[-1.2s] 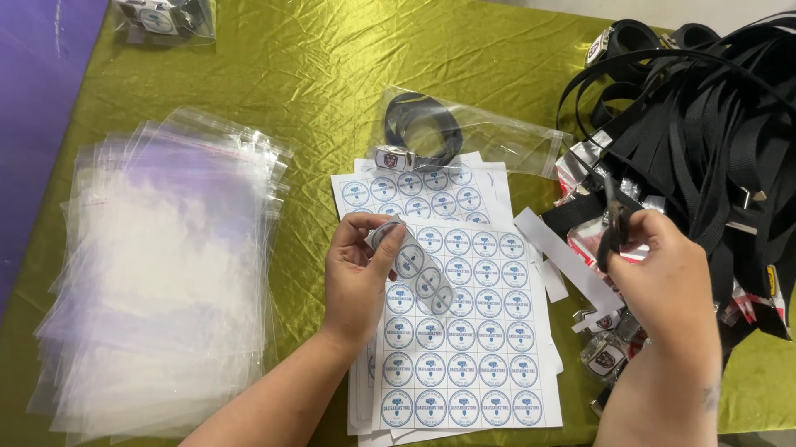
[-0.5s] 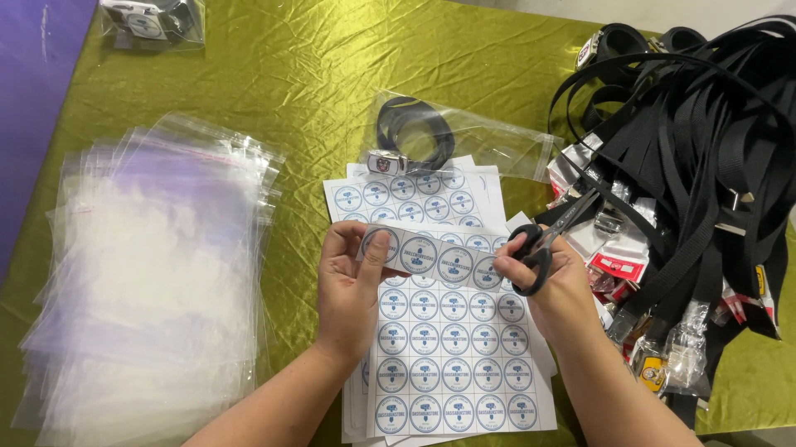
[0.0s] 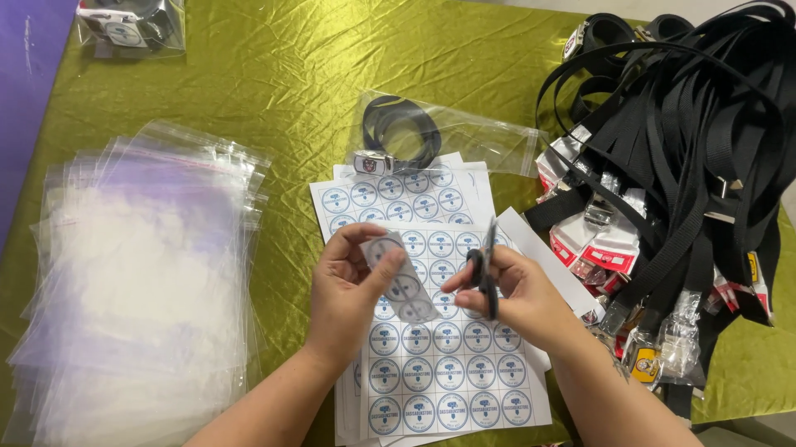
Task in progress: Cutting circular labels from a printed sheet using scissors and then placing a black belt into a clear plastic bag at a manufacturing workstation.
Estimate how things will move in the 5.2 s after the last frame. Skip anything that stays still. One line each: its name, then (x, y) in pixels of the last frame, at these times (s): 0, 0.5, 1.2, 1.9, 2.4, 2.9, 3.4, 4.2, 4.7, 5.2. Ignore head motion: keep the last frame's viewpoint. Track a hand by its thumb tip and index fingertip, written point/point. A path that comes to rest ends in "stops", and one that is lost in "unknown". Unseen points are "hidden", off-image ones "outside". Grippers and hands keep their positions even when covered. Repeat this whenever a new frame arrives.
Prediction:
strip of round blue labels: (398, 276) (459, 275) (438, 222) (381, 271) (361, 270) (382, 277) stops
black-handled scissors: (486, 269) (554, 244) (555, 236) (518, 254) (435, 319) (437, 317) (438, 316) (438, 316) (435, 313) (434, 309)
left hand: (398, 254)/(385, 238) (444, 305)/(433, 239) (416, 301)/(370, 211) (411, 270)/(414, 274) (390, 265)/(401, 269) (406, 269)/(412, 282) (411, 274)/(414, 273) (413, 272)/(420, 299) (412, 273)/(416, 299) (411, 272)/(420, 287)
right hand: (449, 303)/(459, 277) (500, 259)/(516, 254) (508, 248)/(520, 242) (477, 269)/(484, 259) (432, 340)/(405, 324) (435, 334)/(403, 312) (434, 335)/(404, 322) (435, 335)/(408, 324) (430, 331)/(414, 324) (426, 329)/(419, 330)

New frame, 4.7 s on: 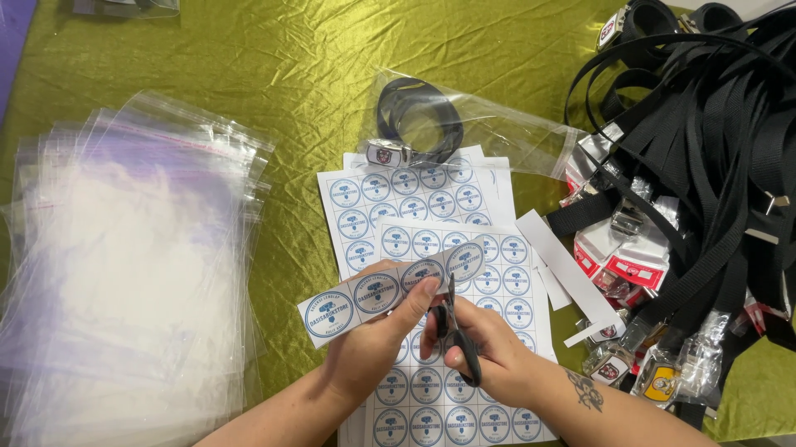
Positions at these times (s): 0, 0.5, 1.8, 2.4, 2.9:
left hand: (429, 282)/(431, 310) (429, 282)/(436, 297) (422, 282)/(415, 294) (435, 288)/(428, 305) (435, 287)/(427, 306)

